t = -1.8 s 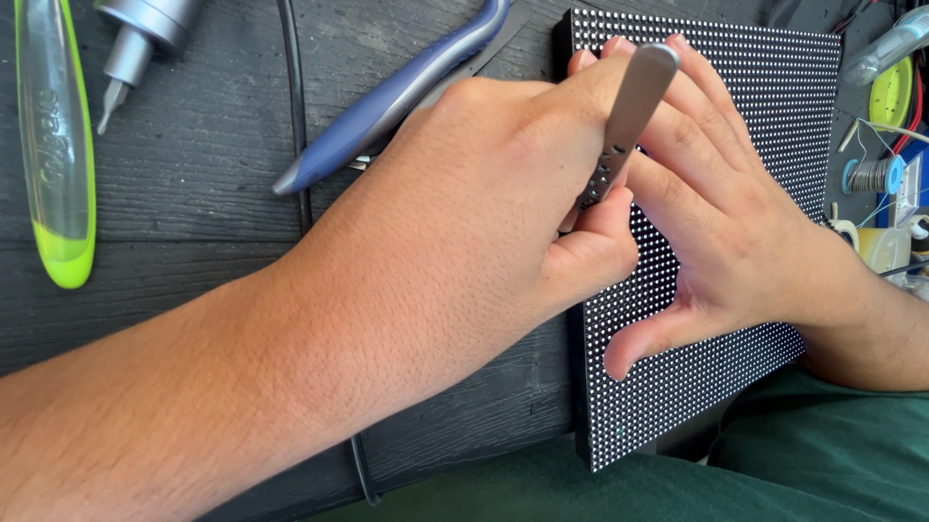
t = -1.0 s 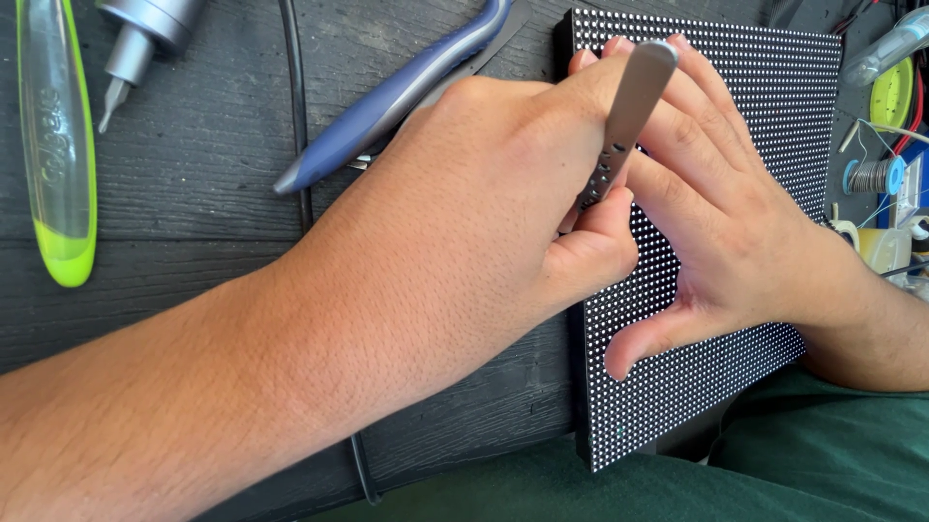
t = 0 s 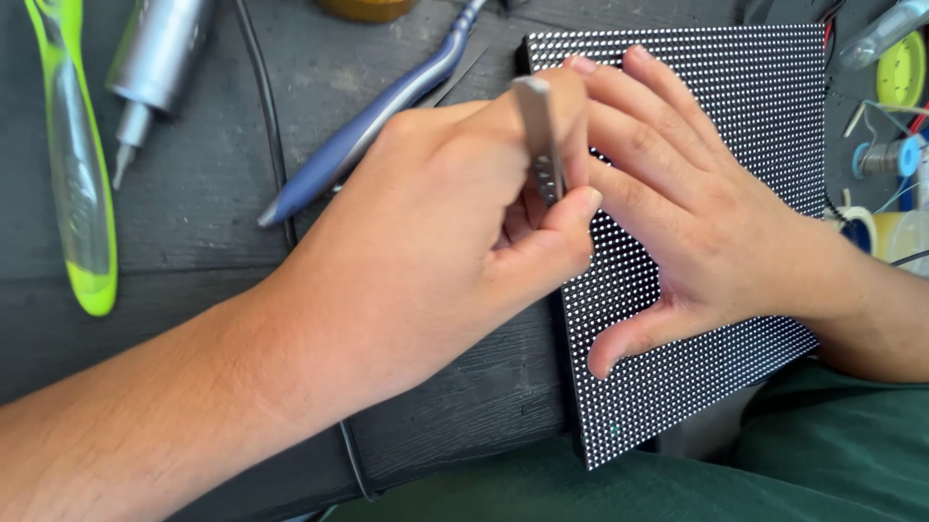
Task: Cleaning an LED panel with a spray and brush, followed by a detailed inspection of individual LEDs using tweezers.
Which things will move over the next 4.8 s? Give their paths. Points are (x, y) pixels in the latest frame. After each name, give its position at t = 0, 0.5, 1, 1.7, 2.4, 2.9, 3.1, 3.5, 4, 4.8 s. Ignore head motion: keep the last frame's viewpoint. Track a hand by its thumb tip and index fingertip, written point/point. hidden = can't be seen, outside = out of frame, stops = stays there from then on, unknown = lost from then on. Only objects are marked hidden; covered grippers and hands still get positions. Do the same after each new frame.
silver perforated tweezers: (546, 157) (591, 266) (646, 286) (651, 293) (663, 303) stops
left hand: (582, 207)/(559, 193) (650, 239)/(652, 241) (680, 247)/(683, 252) (682, 245)/(684, 262) (700, 253)/(687, 267) (697, 254)/(688, 272) (696, 254)/(690, 272) (699, 258)/(686, 268) stops
right hand: (598, 384)/(552, 146) (650, 382)/(614, 139) (659, 377)/(645, 149) (661, 379)/(643, 154) unknown

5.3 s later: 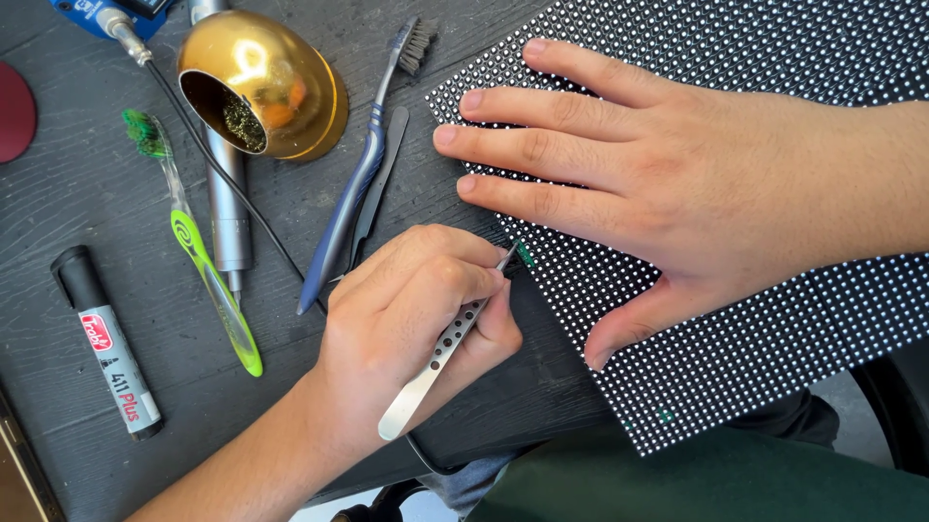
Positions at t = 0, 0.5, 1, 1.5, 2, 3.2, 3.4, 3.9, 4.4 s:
silver perforated tweezers: (449, 341) (452, 339) (417, 309) (372, 219) (452, 188) (472, 177) stops
left hand: (507, 277)/(493, 297) (511, 273)/(494, 296) (489, 257)/(470, 250) (484, 236)/(480, 219) (533, 236)/(507, 211) (544, 228)/(519, 219) stops
right hand: (594, 380)/(469, 188) (595, 382)/(468, 187) (593, 383)/(461, 179) (596, 375)/(472, 165) (593, 372)/(482, 147) stops

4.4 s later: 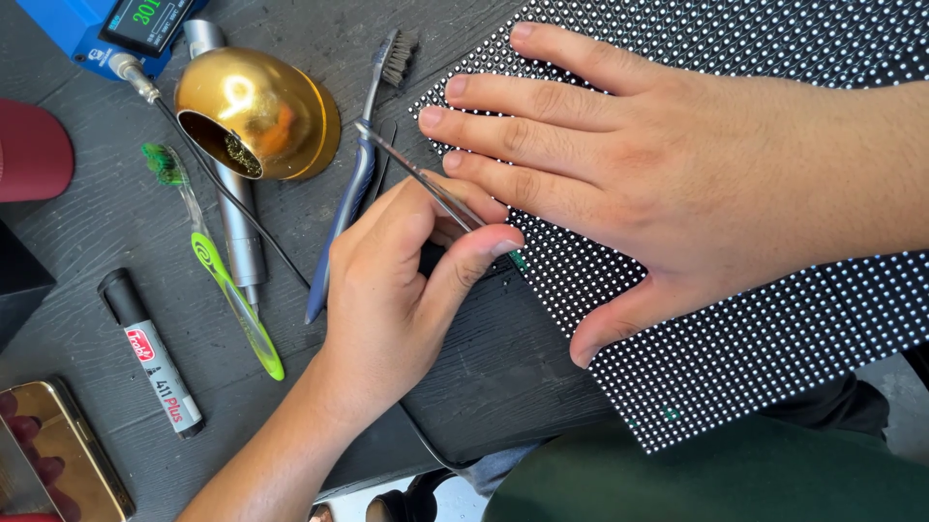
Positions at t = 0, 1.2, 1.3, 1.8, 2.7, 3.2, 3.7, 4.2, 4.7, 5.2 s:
silver perforated tweezers: (437, 191) (441, 194) (439, 192) (423, 194) (408, 252) (409, 255) (409, 259) (409, 255) stops
left hand: (510, 237)/(489, 228) (513, 239)/(491, 230) (512, 238)/(491, 229) (502, 231)/(482, 227) (474, 247)/(474, 248) (472, 244)/(469, 250) stops
right hand: (579, 377)/(452, 162) (579, 377)/(454, 166) (578, 377)/(456, 165) (578, 379)/(454, 163) (570, 376)/(438, 166) (569, 379)/(430, 165) stops

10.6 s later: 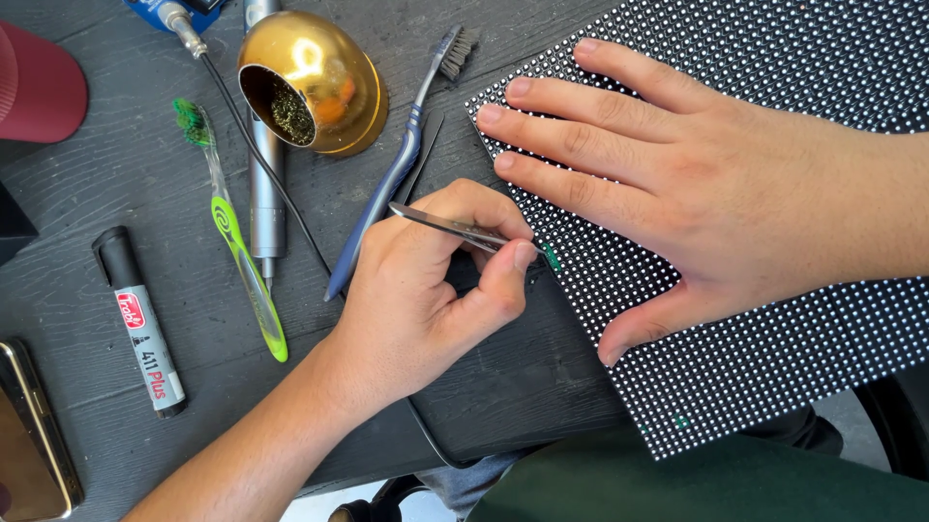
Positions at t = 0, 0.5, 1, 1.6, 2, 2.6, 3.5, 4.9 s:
silver perforated tweezers: (467, 232) (470, 234) (474, 247) (487, 270) (492, 278) stops
left hand: (520, 246)/(522, 239) (522, 247)/(525, 240) (527, 247)/(526, 246) (535, 257)/(534, 256) (538, 261)/(537, 260) stops

